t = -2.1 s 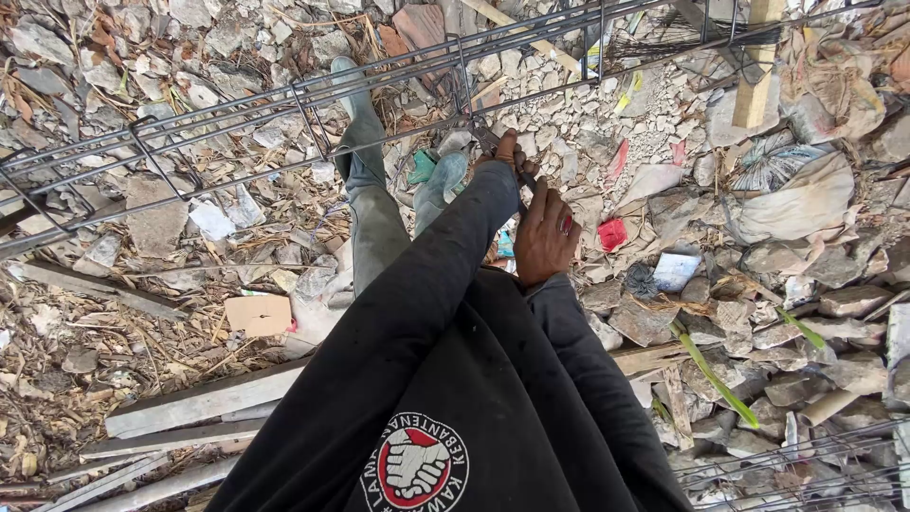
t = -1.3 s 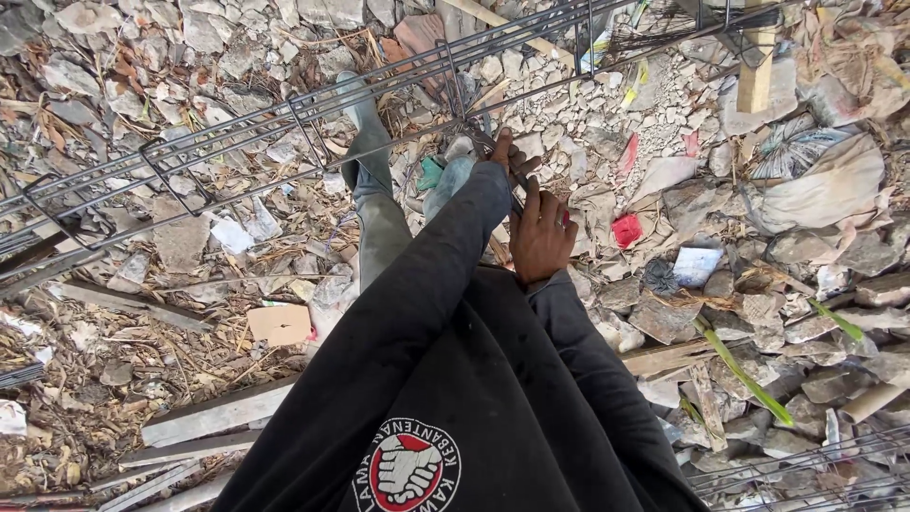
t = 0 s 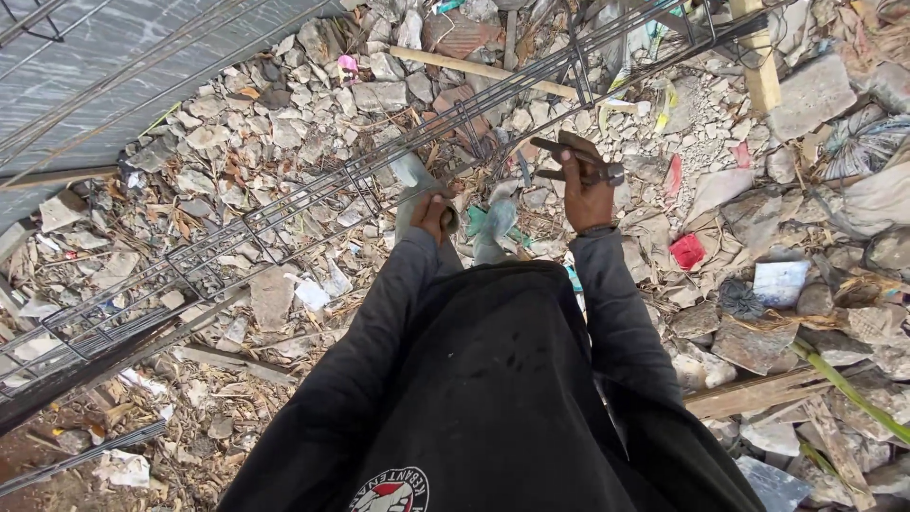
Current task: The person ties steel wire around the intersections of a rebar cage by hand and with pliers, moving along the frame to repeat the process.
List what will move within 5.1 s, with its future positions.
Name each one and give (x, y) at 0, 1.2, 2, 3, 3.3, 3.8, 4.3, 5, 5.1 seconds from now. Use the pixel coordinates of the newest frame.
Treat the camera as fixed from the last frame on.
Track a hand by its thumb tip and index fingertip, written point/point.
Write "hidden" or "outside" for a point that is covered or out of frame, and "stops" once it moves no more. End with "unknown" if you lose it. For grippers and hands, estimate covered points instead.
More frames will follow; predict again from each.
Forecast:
long-handled steel pliers: (583, 161) (518, 99) stops
thin steel tie wire piece: hidden (485, 185) (504, 182) (519, 196) (518, 192) (521, 179) (528, 197) (478, 176) (474, 198)
left hand: (442, 195)/(452, 194) (476, 200)/(483, 182) (486, 203)/(492, 185) (515, 215)/(521, 204) (500, 202)/(510, 183) (511, 201)/(511, 193) (498, 190)/(508, 193) (471, 158)/(479, 151) (464, 179)/(467, 174)
right hand: (567, 157)/(564, 141) (506, 174)/(494, 185) (514, 172)/(523, 166) (527, 186)/(523, 187) (531, 190)/(529, 187) (536, 182)/(533, 198) (569, 195)/(574, 197) (497, 195)/(488, 185) (495, 217)/(486, 206)

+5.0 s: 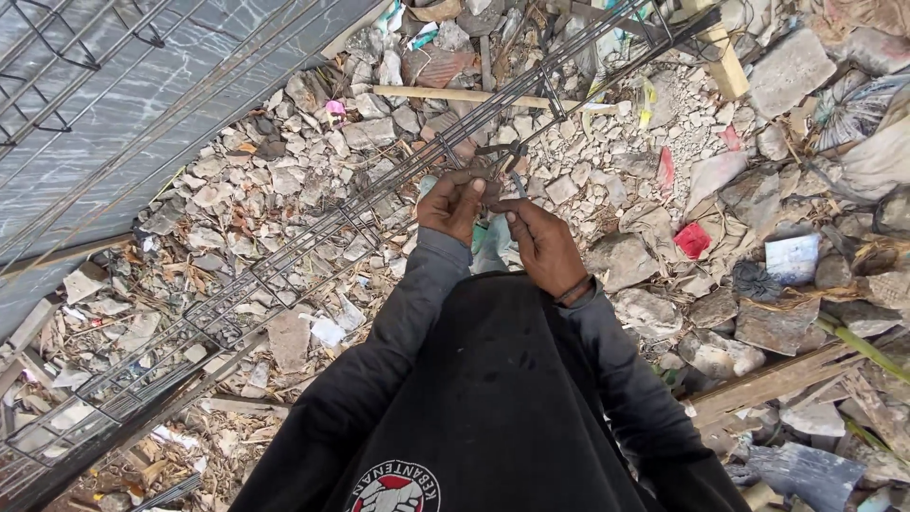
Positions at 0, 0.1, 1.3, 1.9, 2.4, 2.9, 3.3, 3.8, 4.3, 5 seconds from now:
thin steel tie wire piece: (488, 196) (487, 216) (479, 207) (483, 194) (488, 186) (473, 181) (479, 196) (479, 193) (489, 196) (487, 196)
left hand: (479, 180)/(485, 171) (475, 199)/(477, 192) (458, 170)/(458, 182) (473, 180)/(471, 187) (477, 187)/(473, 190) (477, 194)/(477, 192) (480, 183)/(473, 193) (479, 187)/(476, 190) stops
right hand: (509, 213)/(498, 204) (510, 233)/(499, 223) (509, 217)/(508, 214) (492, 204)/(491, 206) (507, 182)/(507, 178) (474, 176)/(478, 166) (485, 210)/(483, 199) (478, 202)/(483, 187) (502, 187)/(497, 190) (502, 180)/(496, 177)

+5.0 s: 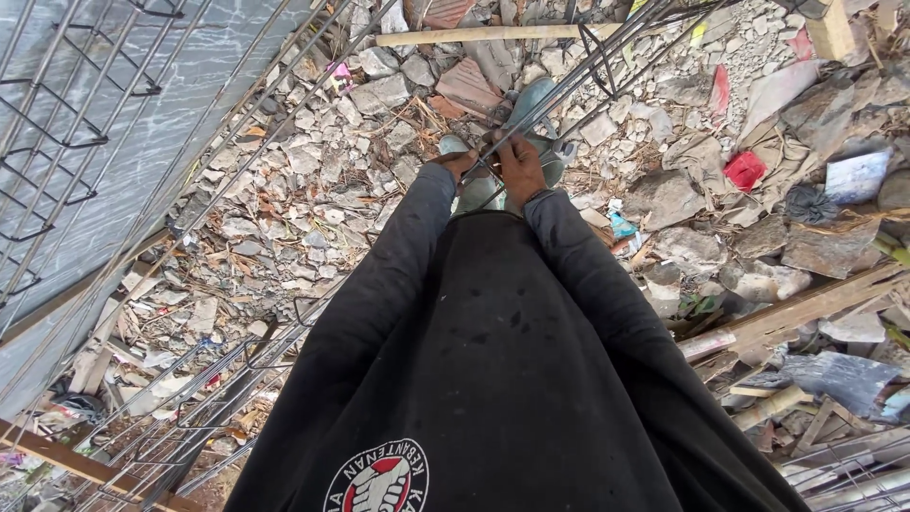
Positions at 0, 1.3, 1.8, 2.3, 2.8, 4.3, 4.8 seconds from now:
long-handled steel pliers: (555, 145) (555, 145) (555, 145) (663, 155) (550, 210) (503, 187) (511, 185)
thin steel tie wire piece: (485, 158) (495, 149) (497, 151) (504, 151) (496, 149) stops
left hand: (473, 150)/(476, 158) (490, 146)/(490, 151) (489, 142)/(488, 147) (502, 146)/(502, 161) (486, 152)/(483, 156) (495, 143)/(494, 150) (489, 136)/(487, 141)
right hand: (498, 141)/(490, 138) (486, 153)/(488, 163) (550, 160)/(577, 135) (721, 148)/(738, 136) (550, 229)/(536, 182) (512, 208)/(505, 179) (524, 221)/(543, 189)

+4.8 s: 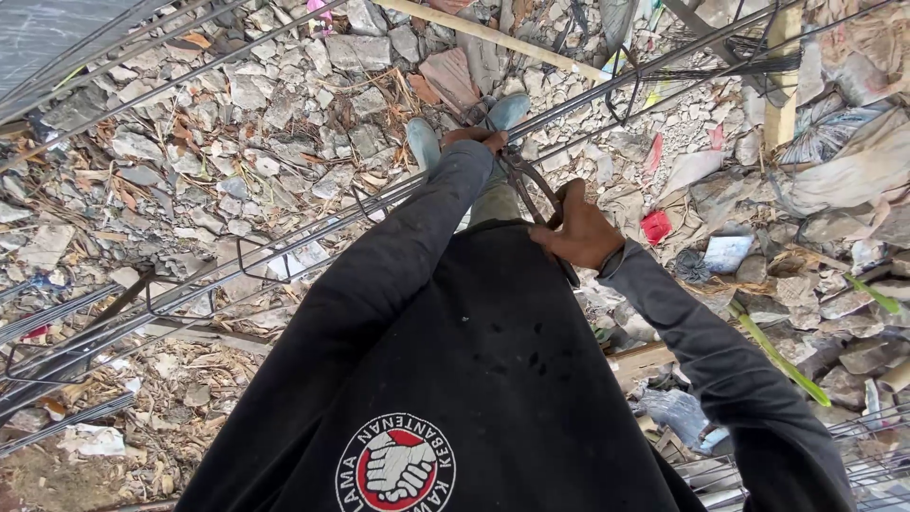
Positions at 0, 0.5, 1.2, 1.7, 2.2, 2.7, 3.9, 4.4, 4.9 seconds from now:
long-handled steel pliers: (532, 191) (538, 204) (555, 202) (557, 170) (554, 169) (562, 175) (576, 189) (531, 242) (541, 166)
thin steel tie wire piece: (503, 146) (515, 142) (531, 137) (536, 135) (541, 134) (523, 145) (505, 140) hidden hidden
left hand: (503, 136)/(495, 140) (509, 135)/(506, 143) (513, 123)/(516, 146) (515, 117)/(516, 138) (521, 112)/(522, 138) (497, 126)/(502, 130) (582, 137)/(579, 135) (503, 263)/(504, 252) (417, 202)/(420, 201)
right hand: (536, 228)/(559, 203) (543, 210)/(543, 227) (555, 212)/(562, 240) (581, 235)/(613, 195) (573, 220)/(608, 177) (599, 168)/(590, 201) (592, 226)/(591, 224) (526, 251)/(521, 231) (555, 184)/(551, 171)

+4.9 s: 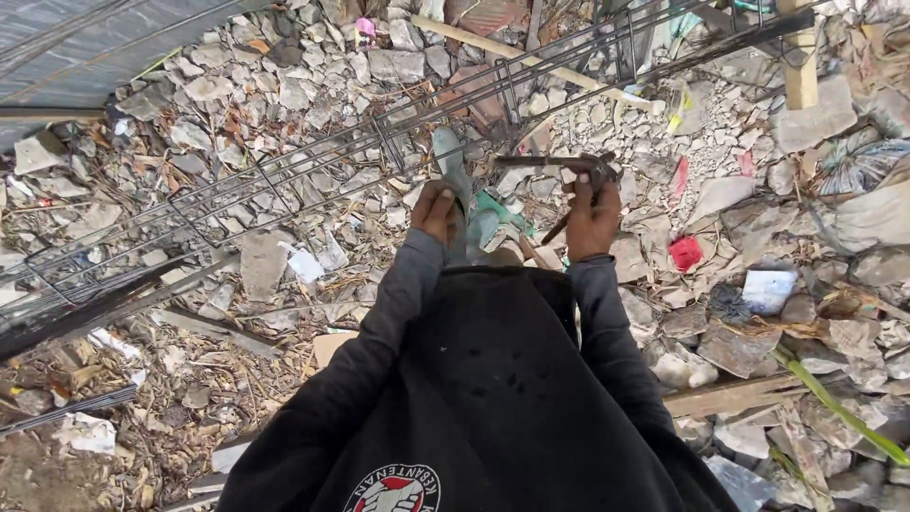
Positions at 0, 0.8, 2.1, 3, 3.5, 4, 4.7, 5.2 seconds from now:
long-handled steel pliers: (569, 166) (504, 102) stops
thin steel tie wire piece: hidden (466, 208) (480, 214) (443, 214) (452, 225) (452, 228) (459, 226) (450, 232)
left hand: (449, 191)/(452, 190) (450, 216)/(455, 215) (471, 234)/(471, 221) (433, 193)/(430, 189) (432, 206)/(436, 204) (413, 207)/(414, 210) (430, 197)/(437, 197) (427, 206)/(430, 205)
right hand: (581, 180)/(578, 169) (477, 184)/(458, 183) (497, 197)/(495, 198) (456, 232)/(456, 228) (476, 241)/(465, 245) (498, 220)/(490, 231) (479, 240)/(466, 253) (473, 250)/(462, 249)

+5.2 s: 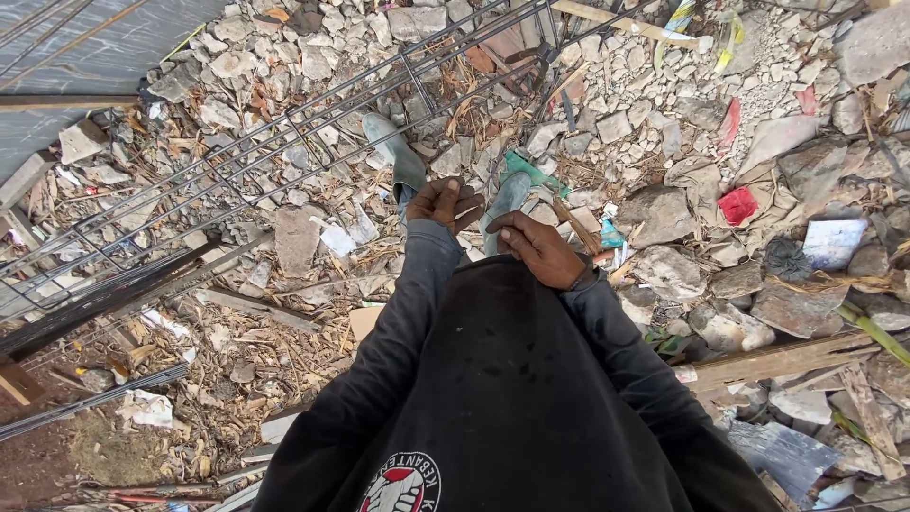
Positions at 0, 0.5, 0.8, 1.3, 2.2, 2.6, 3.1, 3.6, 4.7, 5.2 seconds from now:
thin steel tie wire piece: (479, 213) (478, 210) (478, 206) (434, 143) (461, 176) (458, 165) (450, 167) (436, 154) (450, 145) (455, 160)
left hand: (452, 186)/(456, 184) (463, 189)/(467, 186) (461, 186)/(464, 184) (435, 130)/(423, 136) (463, 162)/(430, 158) (457, 164)/(450, 161) (451, 162)/(441, 166) (444, 162)/(442, 158) (446, 141)/(447, 155) (451, 148)/(452, 161)
right hand: (505, 232)/(493, 231) (497, 233)/(488, 221) (498, 225)/(493, 220) (516, 235)/(511, 230) (469, 190)/(468, 190) (459, 168)/(457, 171) (456, 174)/(454, 171) (436, 150)/(438, 140) (456, 146)/(459, 145) (465, 153)/(461, 149)

